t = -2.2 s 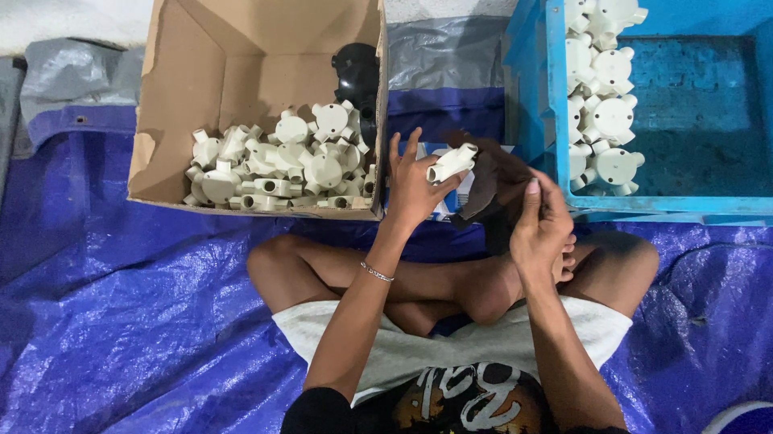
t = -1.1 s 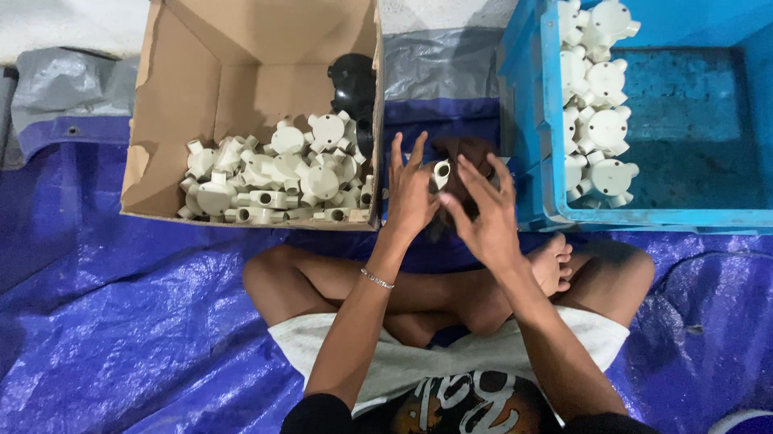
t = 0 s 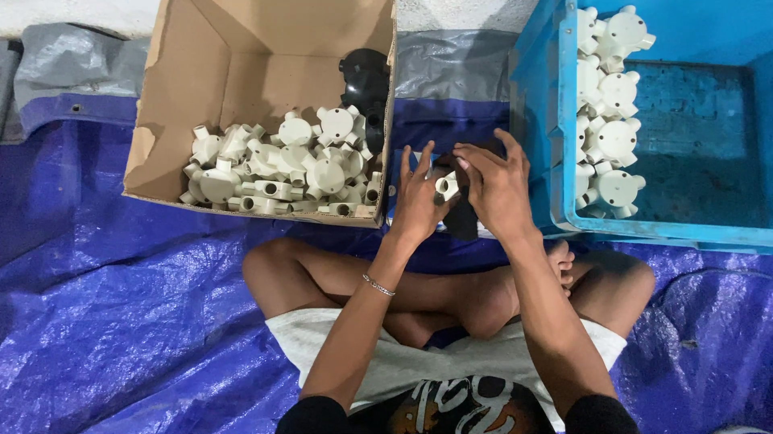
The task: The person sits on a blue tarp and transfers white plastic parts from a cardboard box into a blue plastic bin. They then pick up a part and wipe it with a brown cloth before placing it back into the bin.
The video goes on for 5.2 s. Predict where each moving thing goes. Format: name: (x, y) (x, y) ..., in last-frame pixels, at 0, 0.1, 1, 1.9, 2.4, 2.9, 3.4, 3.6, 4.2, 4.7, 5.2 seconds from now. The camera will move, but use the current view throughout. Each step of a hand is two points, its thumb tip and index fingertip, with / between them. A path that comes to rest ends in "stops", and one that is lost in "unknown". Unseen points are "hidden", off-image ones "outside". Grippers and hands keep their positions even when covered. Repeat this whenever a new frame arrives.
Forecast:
white plastic junction box: (446, 187) (444, 187) (460, 186) (450, 178) (443, 183) (457, 183) (461, 186) (461, 181) (456, 183) (458, 188) (460, 194)
brown cloth: (465, 193) (466, 193) (486, 185) (471, 175) (469, 177) (479, 178) (484, 194) (482, 194) (477, 175) (472, 170) (480, 174)
left hand: (452, 201)/(447, 179) (451, 203)/(448, 179) (467, 203)/(464, 180) (465, 189)/(452, 165) (454, 195)/(445, 176) (472, 196)/(451, 178) (468, 201)/(458, 182) (473, 195)/(462, 176) (467, 196)/(461, 177) (468, 202)/(458, 181) (470, 207)/(464, 186)
right hand: (465, 162)/(457, 151) (459, 165)/(451, 158) (501, 185)/(493, 169) (471, 192)/(463, 177) (464, 181)/(453, 170) (511, 189)/(504, 175) (507, 182)/(500, 172) (506, 176)/(497, 167) (478, 187)/(475, 174) (467, 198)/(478, 174) (487, 187)/(478, 166)

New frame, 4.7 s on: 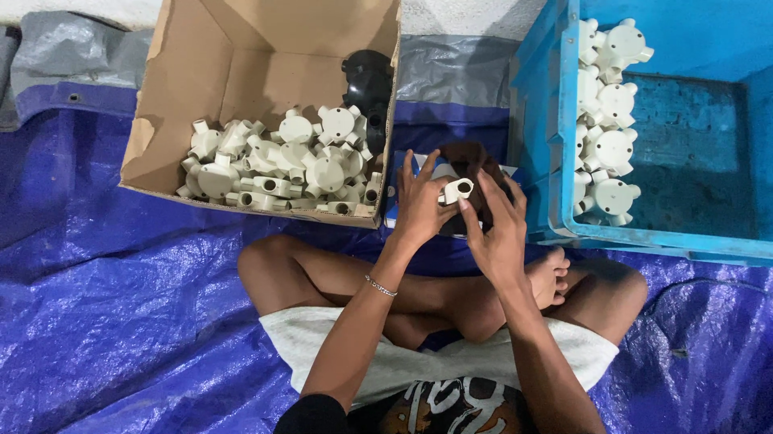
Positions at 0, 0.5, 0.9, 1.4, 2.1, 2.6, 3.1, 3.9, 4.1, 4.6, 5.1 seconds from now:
brown cloth: (470, 172) (478, 177) (471, 177) (497, 190) (489, 189) (471, 179) (469, 177) (473, 189) (475, 188) (470, 199) (499, 197)
left hand: (464, 205)/(456, 184) (466, 210)/(461, 189) (465, 199)/(452, 178) (468, 206)/(449, 187) (478, 209)/(464, 186) (471, 201)/(457, 180) (466, 199)/(456, 181) (477, 198)/(461, 178) (474, 202)/(460, 175) (462, 189)/(453, 168) (468, 217)/(447, 179)
right hand: (465, 200)/(476, 177) (484, 190)/(476, 169) (476, 205)/(469, 183) (539, 193)/(539, 172) (520, 186)/(505, 171) (482, 213)/(477, 192) (481, 200)/(475, 178) (506, 184)/(494, 171) (507, 180)/(492, 167) (499, 205)/(488, 187) (535, 194)/(525, 173)

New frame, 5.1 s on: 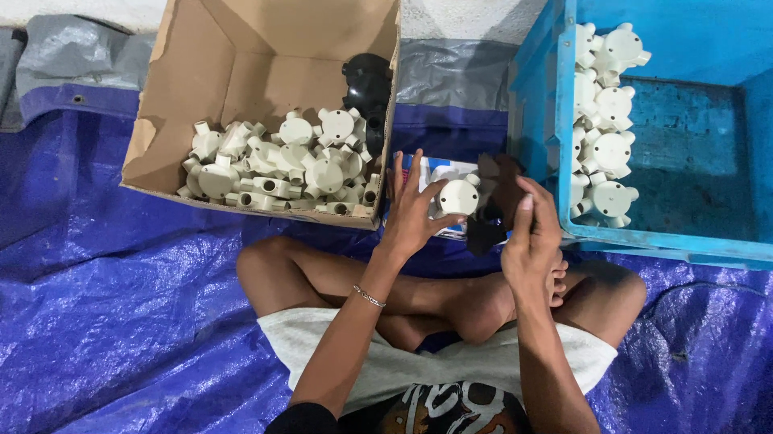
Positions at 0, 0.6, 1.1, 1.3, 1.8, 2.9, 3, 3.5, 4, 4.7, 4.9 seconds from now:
white plastic junction box: (458, 199) (450, 198) (447, 198) (450, 198) (450, 201) (450, 200) (444, 199) (450, 199) (450, 198) (439, 191) (453, 169)
brown cloth: (495, 199) (481, 181) (473, 182) (472, 177) (473, 184) (475, 191) (470, 184) (471, 178) (478, 192) (477, 185) (470, 198)
left hand: (465, 219)/(444, 182) (459, 222)/(447, 182) (456, 220)/(443, 183) (456, 222)/(445, 184) (455, 226)/(445, 184) (456, 224)/(448, 183) (454, 223)/(446, 182) (455, 226)/(447, 184) (455, 224)/(447, 184) (437, 217)/(425, 171) (450, 197)/(436, 146)
right hand: (530, 196)/(520, 175) (457, 208)/(455, 201) (453, 195)/(452, 194) (463, 205)/(462, 199) (456, 188)/(465, 167) (458, 188)/(463, 175) (450, 206)/(453, 193) (462, 210)/(466, 193) (470, 186)/(478, 176) (467, 202)/(453, 178) (478, 219)/(480, 158)

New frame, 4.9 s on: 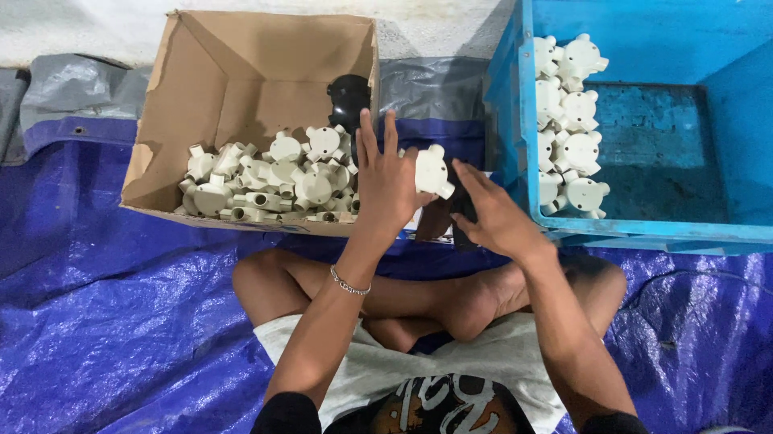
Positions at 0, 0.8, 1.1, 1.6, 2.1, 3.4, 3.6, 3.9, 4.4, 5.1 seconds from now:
white plastic junction box: (430, 171) (603, 108) (626, 92) (598, 105) (592, 98) stops
white plastic junction box: (313, 187) (313, 187) (313, 187) (313, 187) (313, 187) (313, 187) (313, 187) (328, 183) (357, 175) (405, 163)
left hand: (430, 198)/(413, 151) (592, 133)/(591, 83) (605, 116)/(595, 94) (589, 128)/(577, 103) (576, 118)/(565, 94) (488, 95)/(485, 68) (415, 112)/(410, 92) (336, 150)/(331, 130) (301, 189)/(306, 173) (407, 189)/(386, 144)
right hand: (456, 216)/(453, 160) (612, 147)/(624, 80) (632, 126)/(642, 68) (607, 123)/(605, 83) (597, 119)/(610, 74) (499, 104)/(496, 75) (426, 122)/(421, 101) (356, 155)/(355, 143) (317, 199)/(313, 183) (401, 195)/(410, 151)

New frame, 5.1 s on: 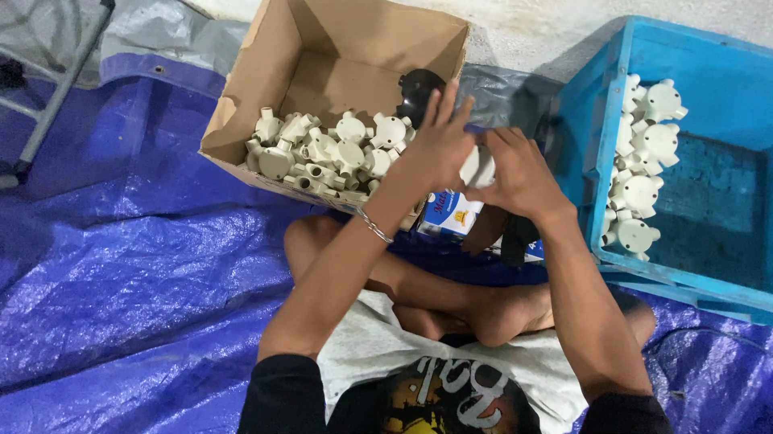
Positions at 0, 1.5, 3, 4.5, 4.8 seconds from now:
white plastic junction box: (476, 166) (482, 198) (479, 199) (482, 204) (480, 205)
brown cloth: (501, 231) (521, 220) (513, 216) (507, 185) (504, 182)
left hand: (470, 191)/(459, 145) (477, 220)/(463, 183) (476, 221)/(465, 182) (473, 228)/(478, 180) (474, 229)/(478, 181)
right hand: (466, 197)/(486, 156) (516, 222)/(514, 206) (502, 217)/(501, 204) (499, 202)/(505, 193) (497, 201)/(505, 193)

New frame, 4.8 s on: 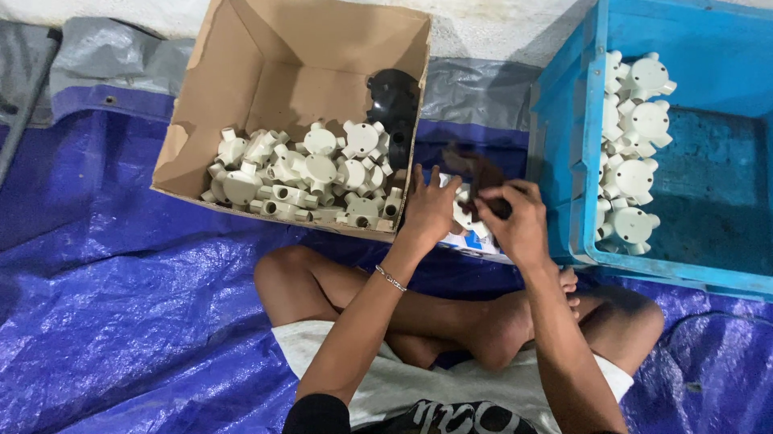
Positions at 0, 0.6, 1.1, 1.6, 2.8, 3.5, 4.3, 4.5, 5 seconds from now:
brown cloth: (486, 184) (486, 193) (478, 199) (490, 181) (484, 197) (490, 191) (493, 190) (494, 199) (497, 193)
left hand: (461, 234)/(460, 183) (459, 232)/(459, 182) (450, 222)/(458, 183) (462, 231)/(463, 179) (460, 229)/(462, 185) (467, 231)/(473, 191) (465, 228)/(474, 192) (465, 223)/(471, 190) (467, 232)/(473, 189)
right hand: (480, 206)/(487, 196) (481, 216)/(486, 205) (462, 226)/(469, 215) (482, 206)/(490, 199) (477, 221)/(480, 209) (475, 228)/(484, 197) (482, 232)/(483, 213) (478, 212)/(479, 195) (478, 236)/(484, 223)

